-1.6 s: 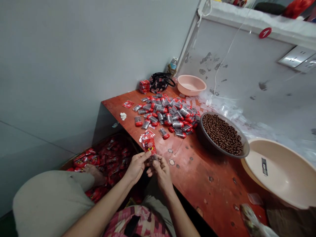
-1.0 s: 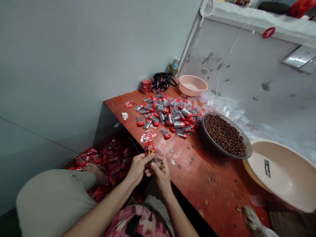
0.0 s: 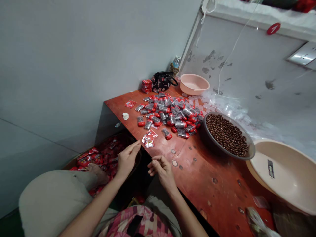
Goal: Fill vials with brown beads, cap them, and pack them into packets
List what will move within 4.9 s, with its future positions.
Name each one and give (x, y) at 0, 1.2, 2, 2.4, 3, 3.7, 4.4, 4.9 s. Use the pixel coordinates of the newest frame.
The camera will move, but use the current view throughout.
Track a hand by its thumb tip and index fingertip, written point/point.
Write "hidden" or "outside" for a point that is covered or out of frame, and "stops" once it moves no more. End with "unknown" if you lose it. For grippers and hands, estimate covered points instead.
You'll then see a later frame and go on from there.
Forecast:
red-capped bead vial: (167, 134) hidden (154, 159) (158, 151) (170, 143) (153, 154) (156, 153) (154, 152)
red printed packet sleeve: hidden (148, 153) (146, 146) (146, 148) (145, 148) (148, 145) (152, 144) (150, 143)
left hand: (140, 146)/(140, 141) (149, 154)/(148, 158) (146, 143)/(144, 145) (147, 145)/(147, 147) (143, 146)/(143, 147) (147, 144)/(148, 147) (156, 150)/(156, 152) (155, 150)/(157, 150)
right hand: (155, 161)/(153, 161) (165, 135)/(158, 131) (163, 149)/(159, 149) (161, 149)/(160, 146) (168, 144)/(173, 139) (153, 159)/(153, 154) (156, 159)/(155, 157) (155, 160)/(154, 157)

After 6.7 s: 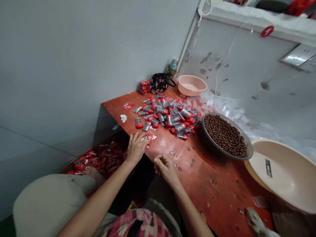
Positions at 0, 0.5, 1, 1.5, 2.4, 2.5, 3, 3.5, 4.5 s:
red-capped bead vial: (182, 136) (182, 136) (180, 136) (179, 136) (154, 157) (155, 156) (154, 154) (153, 157) (121, 150)
red printed packet sleeve: hidden (154, 141) (153, 154) (144, 147) (150, 147) (151, 146) (152, 147) (151, 147) (120, 147)
left hand: (148, 142)/(150, 137) (151, 149)/(152, 140) (154, 156)/(152, 160) (145, 148)/(145, 149) (152, 150)/(153, 152) (153, 152)/(153, 152) (155, 155)/(154, 159) (153, 154)/(155, 158) (121, 155)/(128, 154)
right hand: (156, 158)/(156, 162) (156, 140)/(159, 137) (176, 126)/(179, 130) (179, 133)/(178, 133) (154, 163)/(155, 162) (155, 163)/(156, 162) (155, 163)/(156, 161) (156, 164)/(156, 158) (142, 164)/(147, 155)

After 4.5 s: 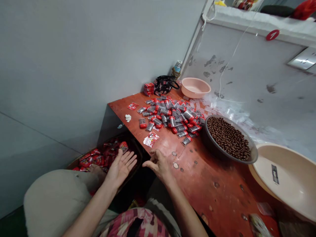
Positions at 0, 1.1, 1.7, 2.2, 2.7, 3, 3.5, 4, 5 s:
red-capped bead vial: (187, 140) (187, 140) (185, 140) (178, 147) (158, 158) (158, 156) (159, 155) (155, 160) (148, 158)
red printed packet sleeve: hidden (157, 151) (157, 154) (150, 151) (153, 149) (156, 148) (156, 148) (154, 149) (150, 146)
left hand: (125, 153)/(132, 153) (154, 150)/(156, 147) (158, 155)/(157, 159) (150, 150)/(149, 151) (153, 148)/(152, 149) (157, 151)/(157, 150) (158, 156)/(160, 157) (157, 156)/(155, 162) (151, 153)/(153, 157)
right hand: (145, 163)/(150, 155) (159, 148)/(160, 141) (181, 139)/(183, 143) (178, 148)/(179, 146) (159, 165)/(159, 159) (160, 164)/(164, 156) stops

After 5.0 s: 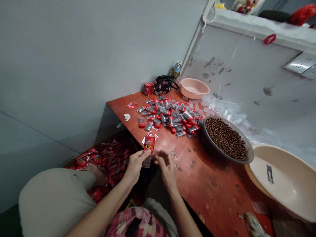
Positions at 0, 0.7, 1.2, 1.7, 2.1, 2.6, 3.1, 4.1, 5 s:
left hand: (150, 152)/(152, 156) (153, 149)/(154, 153) (151, 152)/(153, 155) (147, 152)/(151, 153) (146, 151)/(149, 153) (148, 152)/(151, 154) (147, 155)/(150, 154) (146, 156)/(152, 156) (145, 160)/(146, 158)

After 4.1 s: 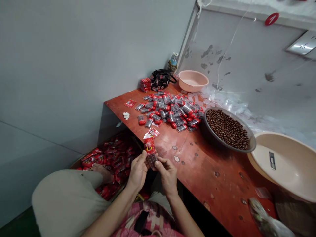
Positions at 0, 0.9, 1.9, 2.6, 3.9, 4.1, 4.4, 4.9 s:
red printed packet sleeve: (150, 146) (152, 146) (153, 147) (153, 149) (151, 150) (151, 149) (152, 151) (147, 152)
left hand: (148, 153)/(154, 152) (147, 157)/(149, 154) (150, 153)/(150, 148) (149, 148)/(149, 151) (151, 158)/(155, 162) unknown
right hand: (157, 162)/(156, 159) (159, 161)/(158, 158) (160, 161)/(160, 156) (159, 162)/(158, 158) (156, 165)/(158, 162) (159, 162)/(159, 161) (157, 164)/(152, 165) (153, 169)/(149, 166)

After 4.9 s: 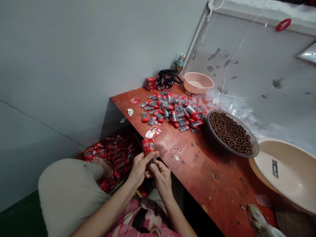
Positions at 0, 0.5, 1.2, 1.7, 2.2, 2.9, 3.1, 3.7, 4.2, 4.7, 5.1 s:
red printed packet sleeve: (149, 147) (150, 148) (150, 151) (150, 149) (150, 152) (155, 151) (155, 151) (155, 150) (152, 152) (149, 149) (155, 146)
left hand: (153, 152)/(156, 152) (157, 159)/(158, 156) (155, 160)/(158, 158) (147, 154)/(150, 153) (148, 155)/(151, 152) (149, 162)/(152, 160) (149, 163)/(152, 161) (147, 165)/(149, 163) (151, 159)/(153, 163) (145, 153)/(148, 152) (144, 131)/(141, 122)
right hand: (154, 164)/(150, 161) (153, 164)/(149, 167) (153, 166)/(150, 167) (155, 164)/(152, 161) (156, 163)/(150, 163) (155, 164)/(153, 161) (155, 164)/(153, 161) (156, 162)/(154, 159) (153, 166)/(157, 162) (154, 165)/(154, 161) (157, 163)/(159, 159)

